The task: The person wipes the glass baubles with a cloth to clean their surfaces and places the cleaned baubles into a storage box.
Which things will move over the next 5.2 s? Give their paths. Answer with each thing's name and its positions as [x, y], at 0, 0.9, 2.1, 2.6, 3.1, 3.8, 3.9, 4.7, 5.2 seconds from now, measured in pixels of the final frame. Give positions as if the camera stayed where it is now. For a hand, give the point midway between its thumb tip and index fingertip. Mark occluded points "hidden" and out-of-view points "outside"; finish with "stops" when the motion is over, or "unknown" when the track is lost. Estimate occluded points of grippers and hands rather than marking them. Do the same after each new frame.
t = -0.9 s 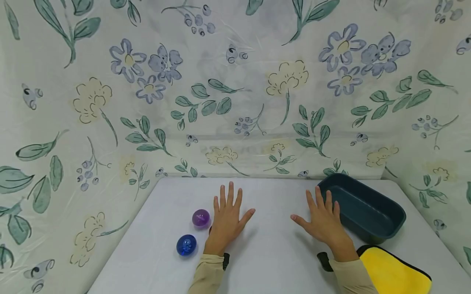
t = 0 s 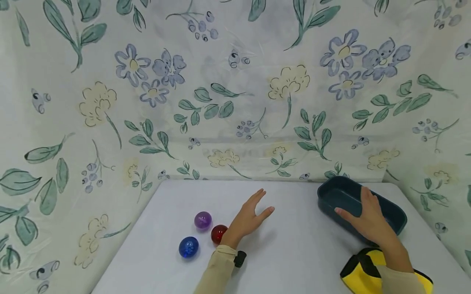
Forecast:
dark teal storage box: [358, 208] [358, 208] [353, 213] [350, 211] [336, 208] [316, 206] [314, 206] [290, 204] [282, 204]
left hand: [258, 198] [280, 194] [307, 201] [305, 200] [293, 200] [276, 200] [274, 200] [252, 201] [243, 204]
right hand: [337, 196] [371, 222] [368, 221] [365, 219] [351, 215] [331, 212] [328, 211] [304, 208] [296, 207]

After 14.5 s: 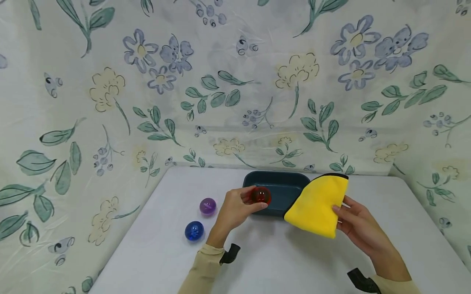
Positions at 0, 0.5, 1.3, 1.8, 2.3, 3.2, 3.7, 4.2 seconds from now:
red glass bauble: [261, 197] [274, 195] [283, 202] [282, 202] [279, 198] [284, 198] [286, 201] [285, 205]
yellow cloth with black trim: [320, 206] [298, 198] [297, 197] [297, 196] [296, 195] [297, 198] [299, 197] [300, 195]
left hand: [249, 194] [262, 193] [272, 198] [271, 198] [267, 193] [271, 193] [274, 196] [275, 200]
right hand: [316, 199] [292, 190] [287, 189] [288, 189] [287, 189] [286, 191] [290, 189] [290, 188]

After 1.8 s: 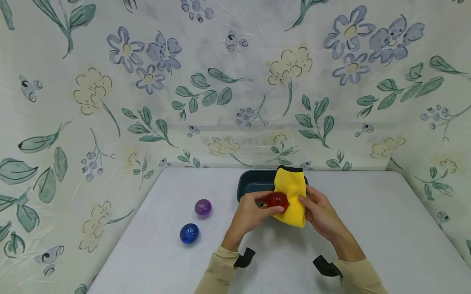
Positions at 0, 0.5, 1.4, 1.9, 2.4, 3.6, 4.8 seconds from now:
red glass bauble: [277, 203] [274, 198] [278, 198] [281, 201] [280, 205] [270, 195] [282, 201]
left hand: [266, 198] [262, 193] [265, 194] [268, 197] [270, 200] [258, 192] [268, 198]

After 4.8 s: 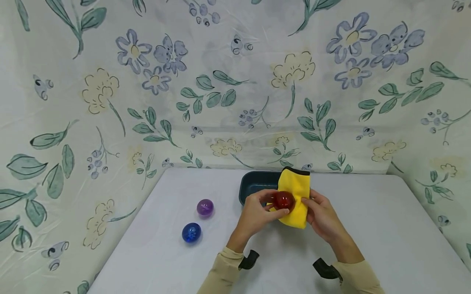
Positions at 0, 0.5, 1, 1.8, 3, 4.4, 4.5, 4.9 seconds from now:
red glass bauble: [284, 202] [285, 205] [278, 203] [272, 196] [283, 202] [273, 198] stops
left hand: [271, 198] [273, 201] [268, 200] [263, 193] [272, 199] [263, 195] stops

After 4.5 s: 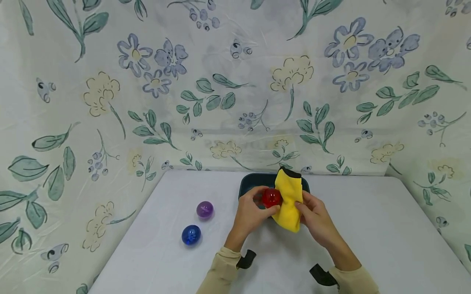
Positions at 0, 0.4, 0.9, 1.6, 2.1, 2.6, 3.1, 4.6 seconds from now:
red glass bauble: [272, 198] [273, 198] [280, 202] [280, 208] [275, 205] [269, 200] [271, 198] [279, 204]
left hand: [262, 196] [262, 196] [269, 199] [272, 205] [266, 200] [260, 196] [261, 194] [268, 201]

